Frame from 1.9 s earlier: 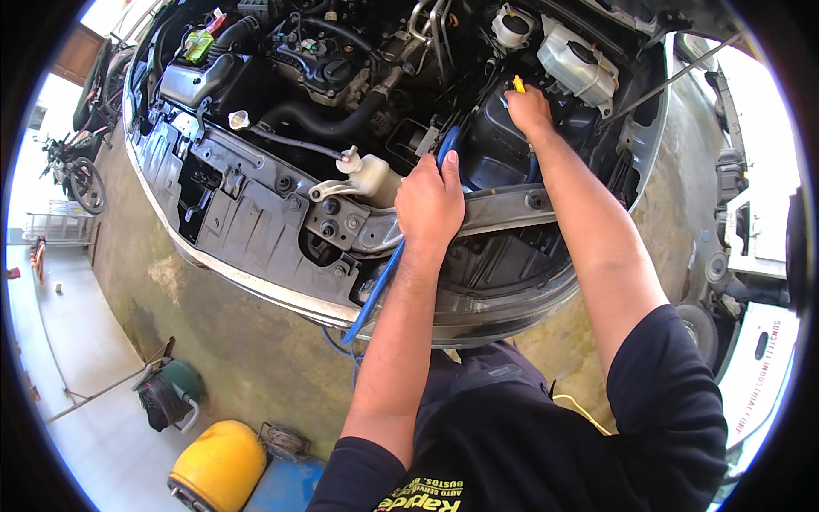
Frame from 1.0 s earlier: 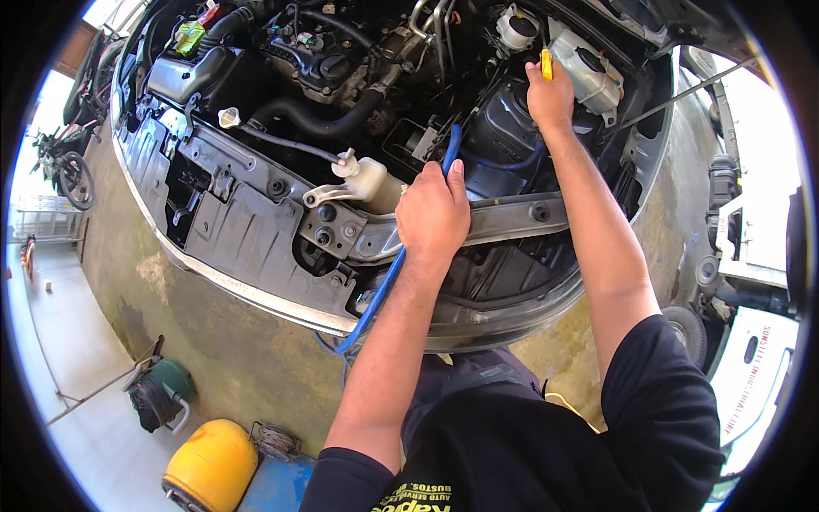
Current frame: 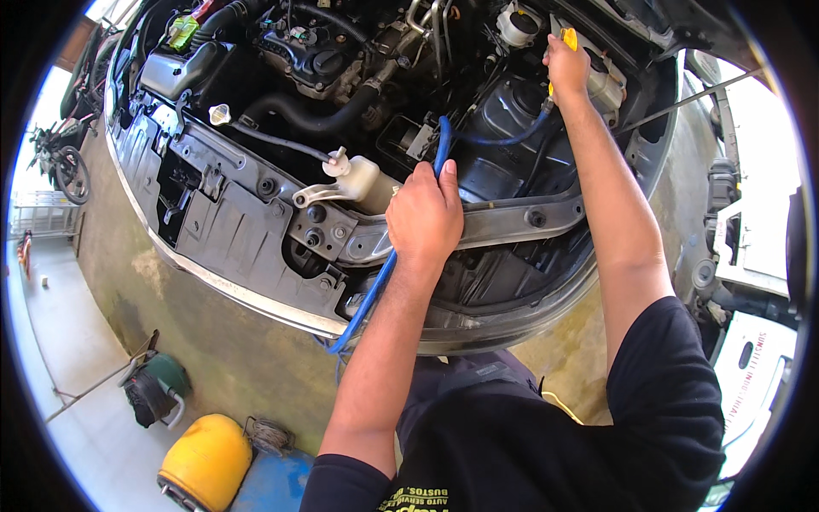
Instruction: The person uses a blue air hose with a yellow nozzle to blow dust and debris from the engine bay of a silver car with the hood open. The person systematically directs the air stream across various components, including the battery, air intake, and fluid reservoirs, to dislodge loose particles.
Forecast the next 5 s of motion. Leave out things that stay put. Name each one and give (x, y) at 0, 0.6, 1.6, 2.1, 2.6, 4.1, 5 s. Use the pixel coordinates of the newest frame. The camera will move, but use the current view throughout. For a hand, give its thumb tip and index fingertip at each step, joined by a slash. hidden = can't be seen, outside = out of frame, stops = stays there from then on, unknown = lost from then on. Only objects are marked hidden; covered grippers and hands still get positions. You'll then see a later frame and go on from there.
yellow air blow gun: (567, 46) outside (578, 52) (547, 35) (524, 8) (656, 110) (606, 155)
blue air hose: (381, 279) (384, 273) (382, 273) (383, 274) (386, 272) (462, 192) (386, 348)
left hand: (449, 162)/(432, 188) (449, 163)/(433, 188) (454, 167)/(436, 191) (453, 164)/(436, 190) (453, 165)/(437, 188) (446, 231)/(421, 252) (349, 404)/(344, 405)
right hand: (548, 35)/(548, 46) outside (569, 56)/(578, 53) (534, 40)/(543, 38) (509, 11)/(515, 22) (643, 86)/(641, 107) (591, 136)/(593, 151)

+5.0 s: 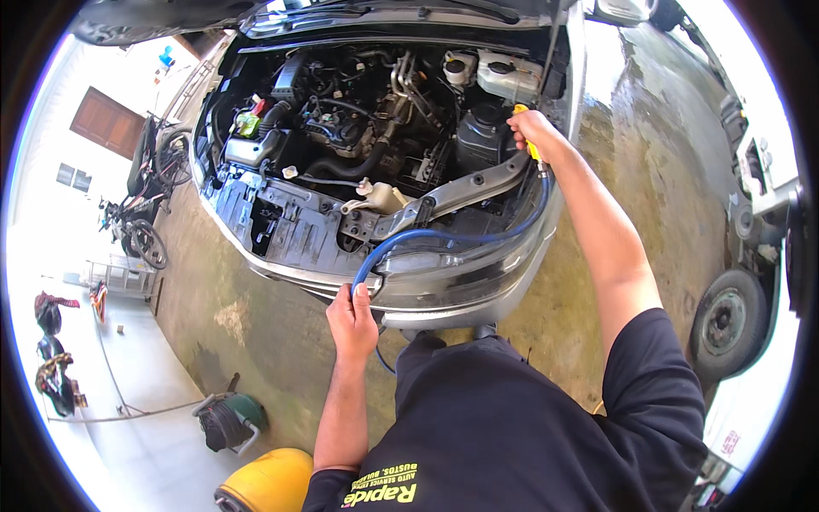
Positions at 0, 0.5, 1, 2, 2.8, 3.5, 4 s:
yellow air blow gun: (526, 125) (447, 128) (387, 151) (386, 131) (424, 160) (442, 155) (501, 240)
blue air hose: (381, 250) (290, 239) (260, 211) (276, 220) (307, 214) (313, 218) (323, 266)
left hand: (360, 281)/(363, 300) (263, 274)/(276, 290) (238, 242)/(247, 255) (257, 269)/(268, 280) (282, 243)/(293, 256) (290, 241)/(299, 256) (290, 275)/(290, 288)
right hand: (509, 118)/(515, 128) (432, 114)/(433, 123) (378, 138)/(379, 144) (375, 117)/(376, 125) (411, 148)/(414, 155) (424, 136)/(427, 141) (497, 210)/(492, 218)

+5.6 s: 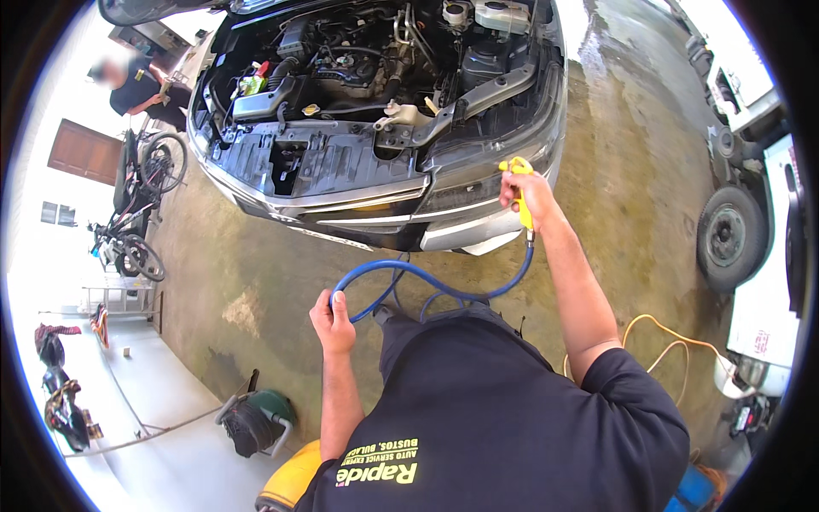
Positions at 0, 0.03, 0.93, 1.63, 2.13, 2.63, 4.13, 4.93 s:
yellow air blow gun: (522, 187) (526, 183) (473, 172) (428, 163) (411, 173) (379, 149) (378, 137) (372, 135)
blue air hose: (365, 268) (364, 265) (320, 199) (315, 182) (323, 176) (314, 164) (323, 184) (320, 187)
left hand: (336, 289)/(338, 309) (336, 290)/(336, 309) (293, 223)/(292, 241) (293, 192)/(293, 207) (303, 181)/(300, 196) (293, 172)/(291, 187) (306, 191)/(309, 195) (303, 191)/(307, 181)
right hand: (514, 166)/(515, 175) (513, 167)/(513, 176) (458, 157)/(459, 166) (413, 156)/(417, 162) (398, 165)/(401, 171) (364, 147)/(368, 152) (366, 137)/(372, 140) (360, 138)/(365, 140)

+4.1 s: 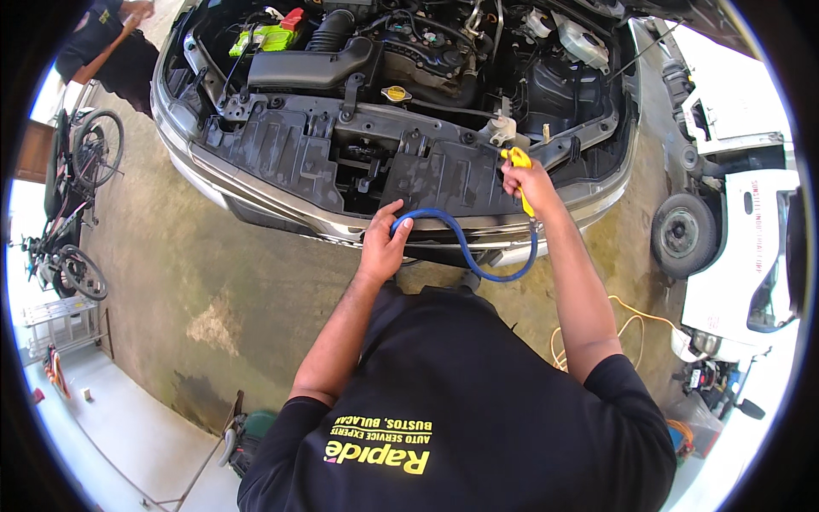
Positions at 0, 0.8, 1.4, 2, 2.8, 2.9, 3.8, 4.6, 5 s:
yellow air blow gun: (520, 172) (508, 165) (444, 147) (398, 165) (525, 263) (526, 282) hidden hidden hidden
blue air hose: (431, 212) (420, 214) (390, 210) (337, 216) (420, 266) (419, 284) (242, 72) (295, 14) (208, 35)
left hand: (409, 221)/(402, 223) (398, 219)/(390, 202) (365, 221)/(360, 213) (312, 229)/(314, 226) (385, 265)/(380, 274) (389, 286)/(382, 293) (217, 195)/(225, 234) (235, 123)/(242, 166) (184, 101)/(194, 137)
right hand: (503, 167)/(507, 171) (490, 164)/(494, 167) (423, 148)/(425, 150) (382, 172)/(383, 173) (509, 255)/(513, 253) (516, 274)/(519, 272) unknown

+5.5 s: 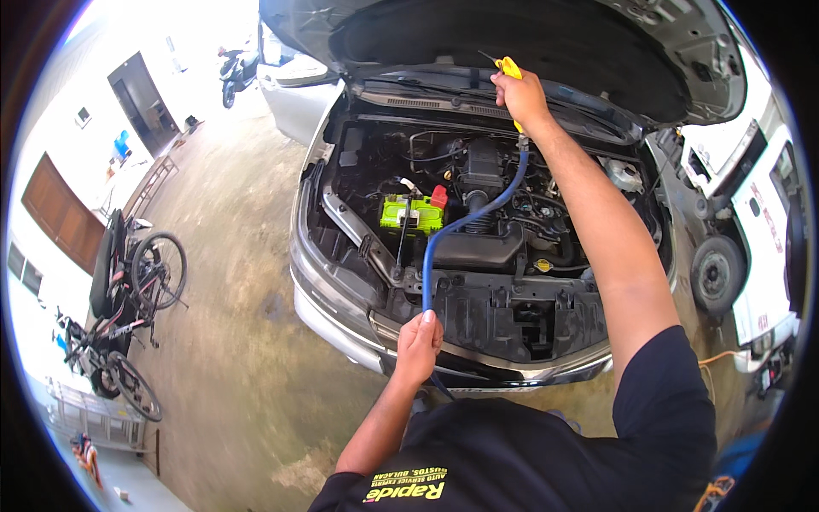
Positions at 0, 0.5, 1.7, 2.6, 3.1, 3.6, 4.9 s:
yellow air blow gun: (512, 79) (631, 135) (600, 195) (545, 155) (580, 151) (560, 133) (491, 112)
blue air hose: (434, 241) (473, 244) (493, 279) (458, 253) (503, 236) (484, 246) (479, 241)
left hand: (426, 311)/(434, 335) (441, 302)/(442, 329) (463, 321)/(461, 346) (431, 301)/(431, 328) (489, 280)/(486, 304) (465, 279)/(466, 300) (471, 283)/(469, 300)
right hand: (492, 76)/(496, 86) (625, 117)/(620, 117) (591, 180)/(587, 182) (536, 145)/(534, 150) (574, 139)/(571, 141) (552, 122)/(549, 123) (479, 103)/(476, 107)

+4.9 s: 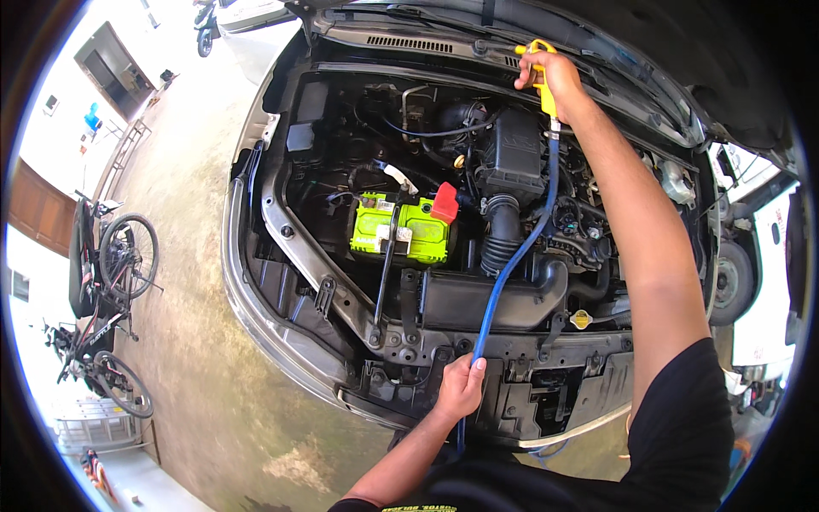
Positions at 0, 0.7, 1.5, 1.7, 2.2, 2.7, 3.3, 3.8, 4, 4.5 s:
yellow air blow gun: (543, 73) (489, 71) (522, 84) (502, 78) (445, 62) (387, 56) (557, 97) (496, 78) (478, 76) (432, 71)
blue air hose: (499, 284) (498, 287) (501, 297) (502, 298) (495, 283) (473, 273) (501, 293) (503, 294) (503, 296) (504, 287)
right hand: (523, 55)/(516, 60) (467, 66)/(468, 75) (501, 79)/(505, 89) (481, 72)/(485, 82) (422, 57)/(424, 65) (364, 52)/(368, 60) (536, 90)/(540, 101) (476, 75)/(481, 87) (456, 72)/(463, 84) (412, 72)/(421, 82)

